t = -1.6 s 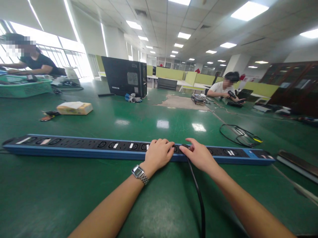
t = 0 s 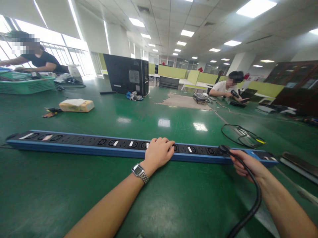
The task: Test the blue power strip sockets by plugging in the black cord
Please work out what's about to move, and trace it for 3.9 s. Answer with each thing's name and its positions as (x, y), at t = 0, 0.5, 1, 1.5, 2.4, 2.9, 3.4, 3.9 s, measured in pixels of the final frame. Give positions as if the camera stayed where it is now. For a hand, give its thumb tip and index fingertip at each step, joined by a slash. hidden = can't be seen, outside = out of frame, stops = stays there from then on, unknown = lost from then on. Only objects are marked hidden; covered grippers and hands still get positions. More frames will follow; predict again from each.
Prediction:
black power cord with plug: (257, 185) (254, 187) (249, 187) (255, 184) (251, 189) (265, 186) (305, 190) (308, 190)
right hand: (229, 151)/(233, 159) (229, 152)/(233, 161) (224, 151)/(230, 162) (228, 149)/(235, 159) (226, 154)/(227, 162) (254, 153)/(251, 155) (266, 154)/(269, 160) (262, 151)/(270, 157)

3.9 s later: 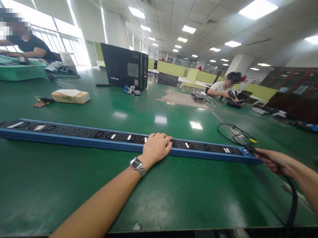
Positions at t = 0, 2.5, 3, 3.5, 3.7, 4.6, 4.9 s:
black power cord with plug: (292, 185) (283, 187) (279, 189) (277, 190) (276, 189) (276, 192) (279, 192)
right hand: (255, 150)/(261, 155) (247, 145)/(248, 154) (245, 146)/(248, 156) (240, 146)/(242, 157) (239, 145)/(241, 156) (239, 147)/(247, 155) (238, 146)/(246, 154)

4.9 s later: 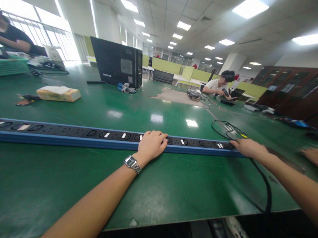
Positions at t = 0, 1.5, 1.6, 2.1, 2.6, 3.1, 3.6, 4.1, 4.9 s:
black power cord with plug: (266, 182) (271, 186) (271, 186) (274, 178) (270, 178) (268, 180) (270, 178) (249, 174) (242, 182)
right hand: (230, 142)/(237, 149) (237, 144)/(240, 151) (237, 144)/(240, 151) (230, 139)/(234, 145) (229, 140)/(234, 147) (231, 142)/(235, 148) (233, 138)/(236, 145) (208, 137)/(214, 146) (208, 141)/(215, 147)

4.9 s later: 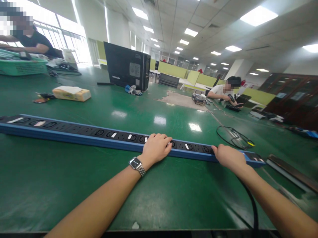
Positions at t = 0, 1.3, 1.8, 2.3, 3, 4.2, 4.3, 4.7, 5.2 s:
black power cord with plug: (248, 192) (203, 179) (196, 173) (197, 173) (164, 176) (166, 179) (166, 179) (165, 182) (164, 175)
left hand: (171, 144)/(172, 140) (171, 144)/(171, 141) (176, 148)/(176, 146) (192, 157)/(192, 146) (152, 138)/(151, 129) (154, 143)/(153, 133) (154, 144)/(154, 134) (155, 146)/(155, 136) (147, 132)/(146, 119)
right hand: (213, 146)/(219, 153) (178, 139)/(184, 145) (187, 138)/(188, 142) (187, 139)/(187, 143) (185, 140)/(185, 143) stops

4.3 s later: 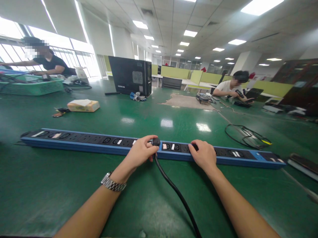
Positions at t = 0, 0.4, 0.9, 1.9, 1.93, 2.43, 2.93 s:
black power cord with plug: (172, 184) (172, 187) (171, 180) (143, 192) (144, 192) (144, 192) (148, 189)
left hand: (158, 149)/(158, 138) (160, 151)/(159, 141) (150, 138)/(148, 124) (126, 144)/(129, 135) (125, 144)/(128, 135) (127, 146)/(130, 137) (142, 141)/(146, 135)

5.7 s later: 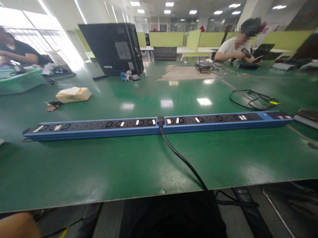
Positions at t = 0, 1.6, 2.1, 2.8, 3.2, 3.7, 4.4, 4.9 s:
black power cord with plug: (186, 162) (186, 162) (183, 158) (234, 158) (220, 160) (217, 159) (250, 150) (262, 153)

